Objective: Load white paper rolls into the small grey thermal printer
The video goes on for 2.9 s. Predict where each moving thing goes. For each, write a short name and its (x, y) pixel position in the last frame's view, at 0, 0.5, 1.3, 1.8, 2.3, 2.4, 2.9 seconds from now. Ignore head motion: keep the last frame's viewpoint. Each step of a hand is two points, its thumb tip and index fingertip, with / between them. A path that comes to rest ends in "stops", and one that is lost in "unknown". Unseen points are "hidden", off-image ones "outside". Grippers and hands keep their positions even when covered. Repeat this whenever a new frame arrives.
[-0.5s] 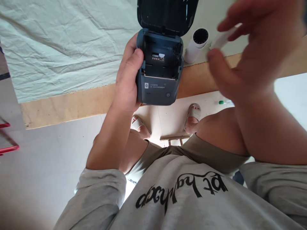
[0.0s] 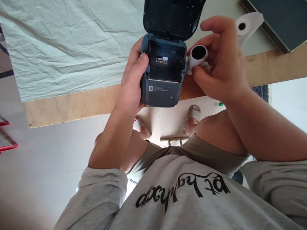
white paper roll with wide core: (197, 59) (209, 42) (164, 74) (166, 77) (165, 91) (164, 91) (163, 89)
left hand: (145, 54)/(154, 38) (144, 57)/(153, 35) (149, 78)/(149, 33) (158, 92)/(149, 35) (158, 73)/(155, 42) (156, 71)/(153, 43) (138, 59)/(154, 47)
right hand: (200, 68)/(204, 28) (205, 58)/(223, 17) (171, 88)/(166, 79) unknown

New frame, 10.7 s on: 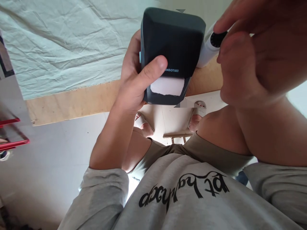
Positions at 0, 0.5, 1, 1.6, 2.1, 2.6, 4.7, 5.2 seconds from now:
small grey thermal printer: (170, 57) (168, 57) (171, 58) (166, 57) (165, 57) (170, 54) (164, 51) (171, 50)
left hand: (161, 56)/(159, 30) (161, 59)/(164, 43) (154, 46)/(164, 39) (136, 43)/(155, 45) (138, 55)/(148, 31) (128, 33)/(159, 5) (136, 24)/(172, 18) (138, 24)/(181, 22)

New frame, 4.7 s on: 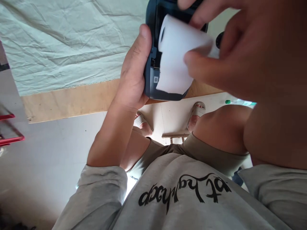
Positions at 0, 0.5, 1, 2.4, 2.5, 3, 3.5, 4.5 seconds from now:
small grey thermal printer: (169, 51) (176, 51) (176, 49) (174, 50) (174, 50) (174, 50) (177, 52) (175, 52)
white paper roll with wide core: (219, 41) (219, 41) (219, 41) (220, 53) (216, 56) (217, 57) (199, 30) (181, 78)
left hand: (143, 23)/(179, 18) (144, 23)/(188, 22) (144, 22)/(182, 22) (145, 23)/(182, 25) (146, 25)/(180, 29) (153, 35)/(172, 34) (167, 51)/(166, 13) (169, 77)/(161, 21)

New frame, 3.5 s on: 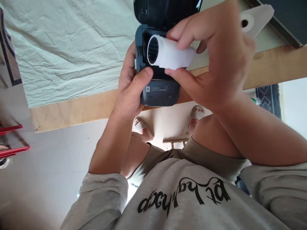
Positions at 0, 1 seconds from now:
white paper roll with wide core: (170, 53) (162, 89)
left hand: (151, 67)/(148, 38) (156, 88)/(146, 43)

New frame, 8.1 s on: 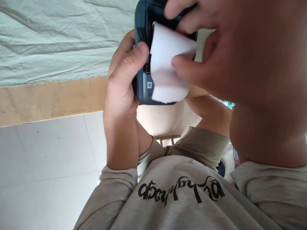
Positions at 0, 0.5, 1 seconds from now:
white paper roll with wide core: (173, 51) (225, 39) (270, 29)
left hand: (145, 38)/(158, 34) (146, 39)/(159, 40) (142, 38)/(161, 28)

